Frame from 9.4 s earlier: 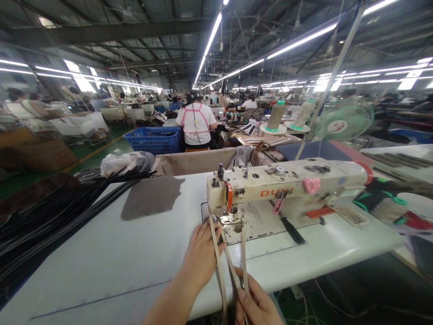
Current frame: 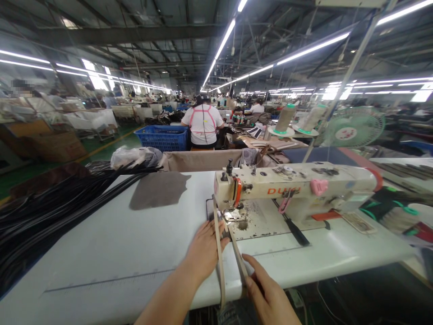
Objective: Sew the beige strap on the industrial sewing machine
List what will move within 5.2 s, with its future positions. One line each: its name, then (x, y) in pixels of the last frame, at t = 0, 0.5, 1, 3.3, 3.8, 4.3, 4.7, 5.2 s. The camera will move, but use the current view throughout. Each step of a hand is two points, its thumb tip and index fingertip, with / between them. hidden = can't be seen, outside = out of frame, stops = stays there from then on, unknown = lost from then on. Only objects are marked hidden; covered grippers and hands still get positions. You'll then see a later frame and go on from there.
beige strap: (239, 258) (233, 255) (231, 248) (235, 265) (235, 269) (240, 272) (230, 262) (229, 263)
left hand: (226, 237)/(227, 224) (225, 237)/(226, 222) (224, 235)/(227, 225) (223, 235)/(225, 225) (223, 235)/(226, 225) (223, 236)/(224, 225) (219, 240)/(220, 226) (216, 240)/(218, 227)
right hand: (247, 275)/(242, 257) (239, 263)/(232, 250) (237, 257)/(229, 246) unknown

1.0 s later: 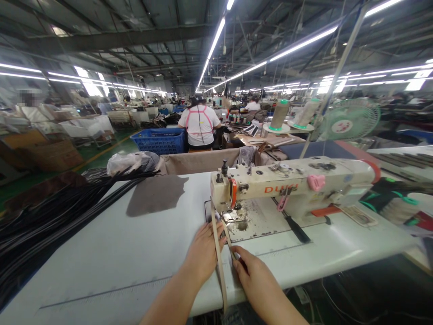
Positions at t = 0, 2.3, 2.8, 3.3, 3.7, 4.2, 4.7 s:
beige strap: (231, 249) (236, 267) (236, 271) (241, 273) (231, 264) stops
left hand: (223, 236)/(226, 226) (222, 237)/(225, 226) (222, 237)/(225, 226) (222, 237)/(224, 227) (219, 242)/(220, 227) stops

